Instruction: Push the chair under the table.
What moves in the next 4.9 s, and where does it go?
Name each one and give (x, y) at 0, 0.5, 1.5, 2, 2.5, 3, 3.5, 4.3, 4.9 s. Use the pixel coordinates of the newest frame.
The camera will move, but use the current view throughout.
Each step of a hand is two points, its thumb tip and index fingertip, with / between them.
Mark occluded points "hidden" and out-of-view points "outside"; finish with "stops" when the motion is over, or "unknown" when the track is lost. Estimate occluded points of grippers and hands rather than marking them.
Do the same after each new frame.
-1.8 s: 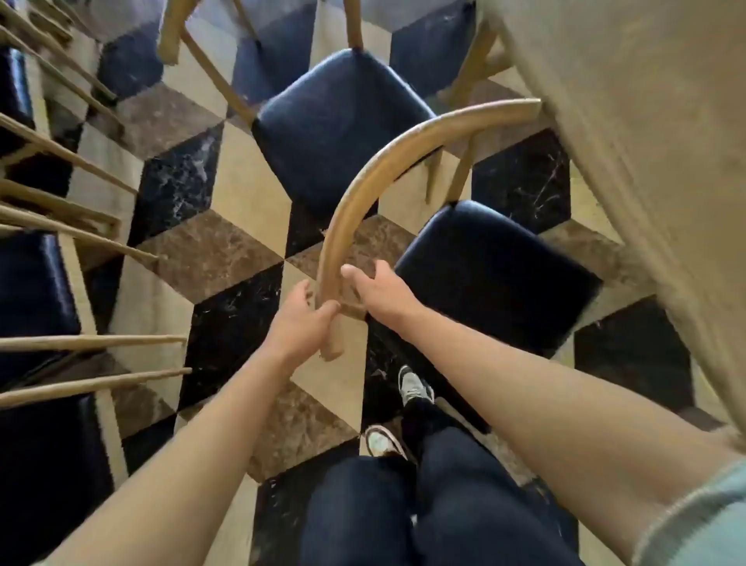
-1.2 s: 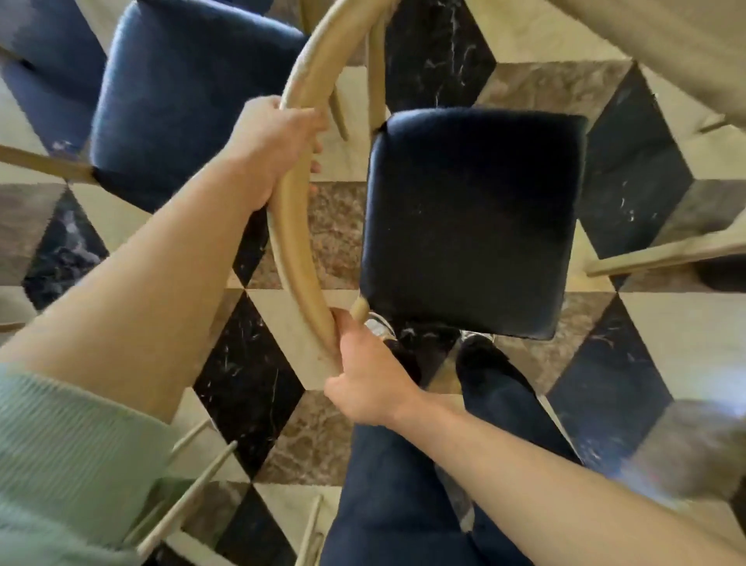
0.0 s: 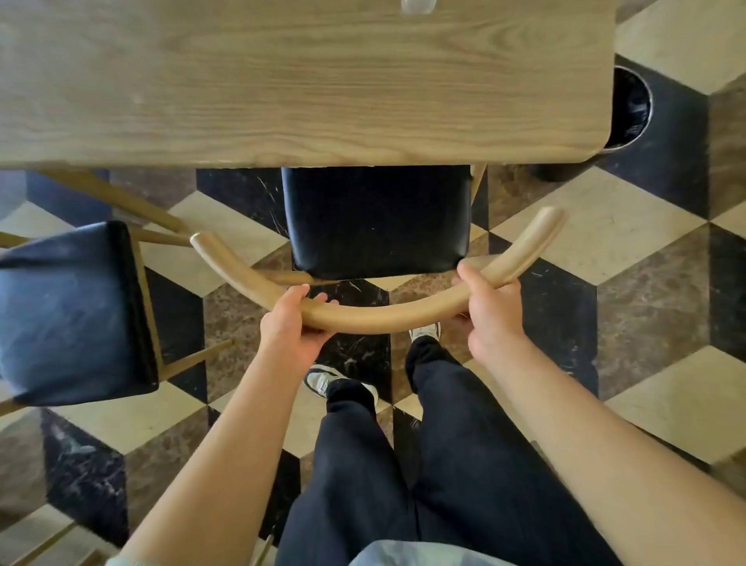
wooden chair with black seat: (379, 233) (374, 229) (388, 196) stops
wooden chair with black seat: (70, 315) (70, 315) (70, 315) (63, 307) (85, 312) (96, 296) (130, 305) (135, 250) (129, 216)
left hand: (316, 291)/(305, 295) (302, 269)/(293, 272) (10, 429)/(36, 419) outside outside outside outside outside outside
right hand: (459, 267)/(484, 267) (440, 254)/(472, 246) (86, 379)/(102, 384) outside outside outside (42, 442)/(92, 437) (127, 322)/(173, 302) (117, 224)/(179, 212)

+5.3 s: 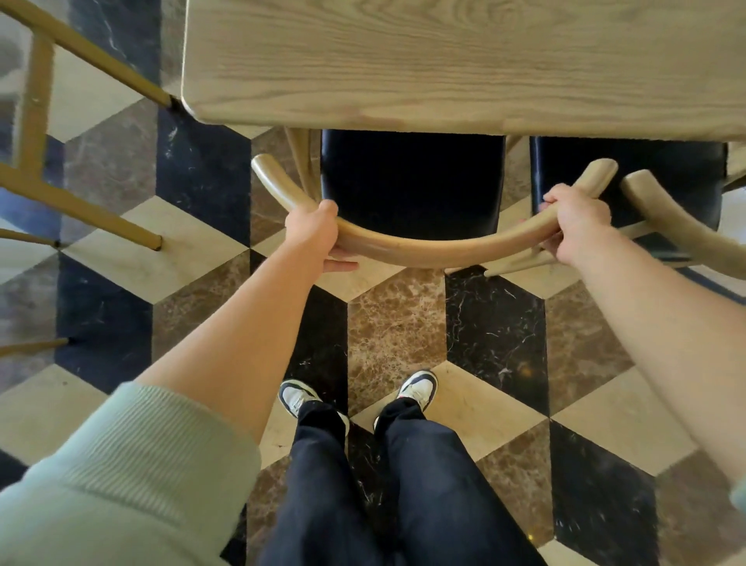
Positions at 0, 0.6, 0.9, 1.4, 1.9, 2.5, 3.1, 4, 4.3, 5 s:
left hand: (332, 211)/(325, 217) (259, 371)/(275, 387) (154, 432)/(172, 440) outside outside outside outside outside outside outside
right hand: (544, 195)/(563, 201) (510, 272)/(482, 277) (261, 333)/(270, 345) outside outside outside outside outside outside outside

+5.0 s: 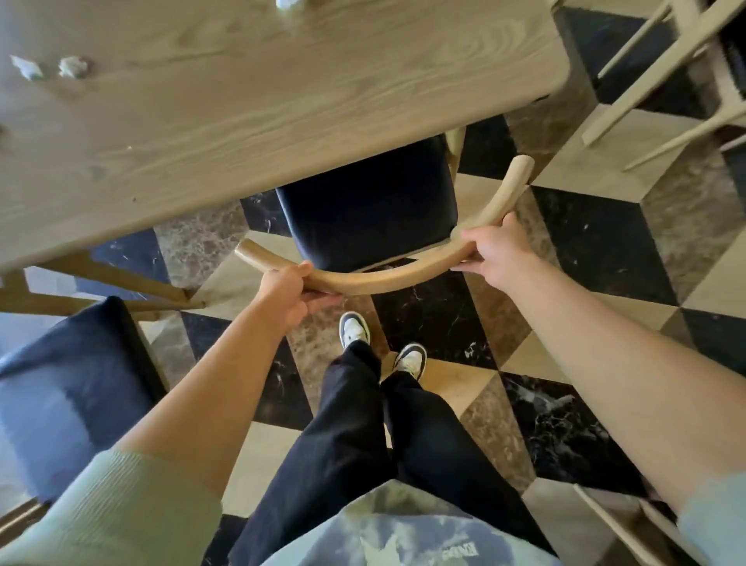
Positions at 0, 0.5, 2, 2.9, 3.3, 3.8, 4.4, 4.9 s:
wooden chair with black seat: (367, 216) (375, 224) (291, 270) stops
wooden chair with black seat: (70, 397) (70, 397) (70, 397) (100, 407) (113, 390) (194, 371) (201, 316) (201, 267)
left hand: (312, 268)/(309, 269) (317, 269)/(310, 272) outside outside outside outside outside/(0, 479) (4, 361)/(21, 363)
right hand: (461, 235)/(499, 213) (467, 234)/(500, 213) outside outside outside (163, 545)/(181, 550) (164, 465)/(232, 436) (163, 317)/(228, 288)

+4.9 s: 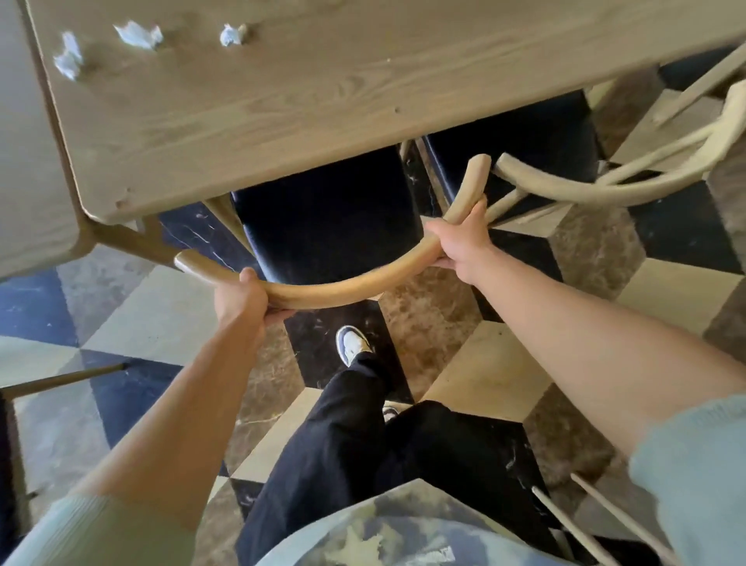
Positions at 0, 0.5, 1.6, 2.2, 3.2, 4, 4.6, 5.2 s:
wooden chair with black seat: (332, 222) (337, 225) (253, 242) stops
wooden chair with black seat: (12, 449) (12, 449) (12, 449) (12, 449) (13, 451) (31, 399) (98, 351) (126, 324)
left hand: (251, 273)/(256, 280) (243, 257)/(247, 275) outside outside outside outside outside outside
right hand: (428, 224)/(483, 199) (420, 216)/(466, 199) (47, 557)/(72, 517) outside outside outside outside outside/(16, 423)

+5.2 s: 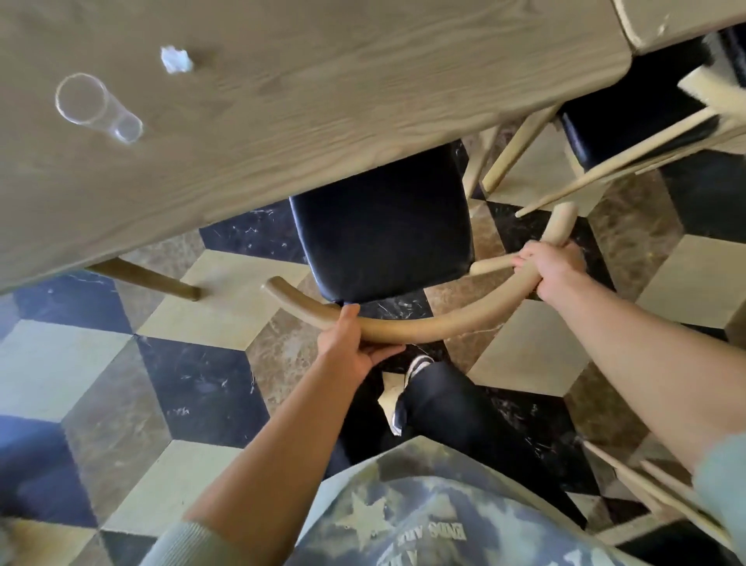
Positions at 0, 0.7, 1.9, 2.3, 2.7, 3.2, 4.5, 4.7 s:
wooden chair with black seat: (385, 233) (403, 220) hidden hidden hidden hidden hidden hidden
left hand: (368, 303)/(364, 320) (377, 257)/(374, 280) (38, 508)/(64, 500) outside outside outside outside outside
right hand: (514, 250)/(540, 241) (530, 181)/(548, 175) (30, 386)/(49, 388) outside outside outside outside outside

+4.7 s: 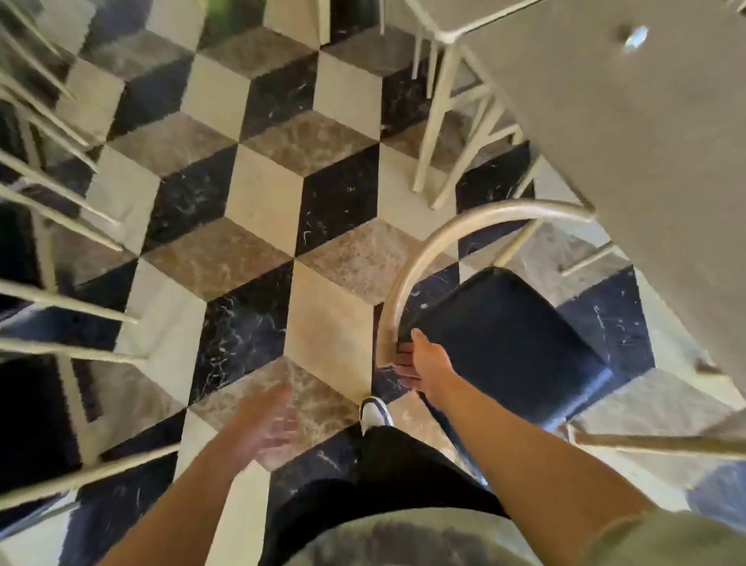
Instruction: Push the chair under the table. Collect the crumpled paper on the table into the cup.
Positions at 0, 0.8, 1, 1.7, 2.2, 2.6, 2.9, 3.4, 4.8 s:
wooden chair with black seat: (507, 344) (493, 336) (501, 332) (589, 330) (616, 346) (641, 359) (635, 357) (644, 333) (644, 333)
left hand: (293, 385)/(296, 401) (503, 218)/(506, 203) (493, 218)/(493, 205) (533, 308)/(515, 301) (570, 330)/(560, 338) (610, 347)/(594, 350) (616, 341)/(583, 359) (562, 212)/(548, 228) outside
right hand: (411, 330)/(396, 353) (391, 341)/(379, 341) (403, 347)/(389, 347) (659, 456)/(654, 480) (631, 436)/(640, 456) (678, 454)/(681, 478) (686, 453)/(676, 473) (683, 331)/(706, 341) outside

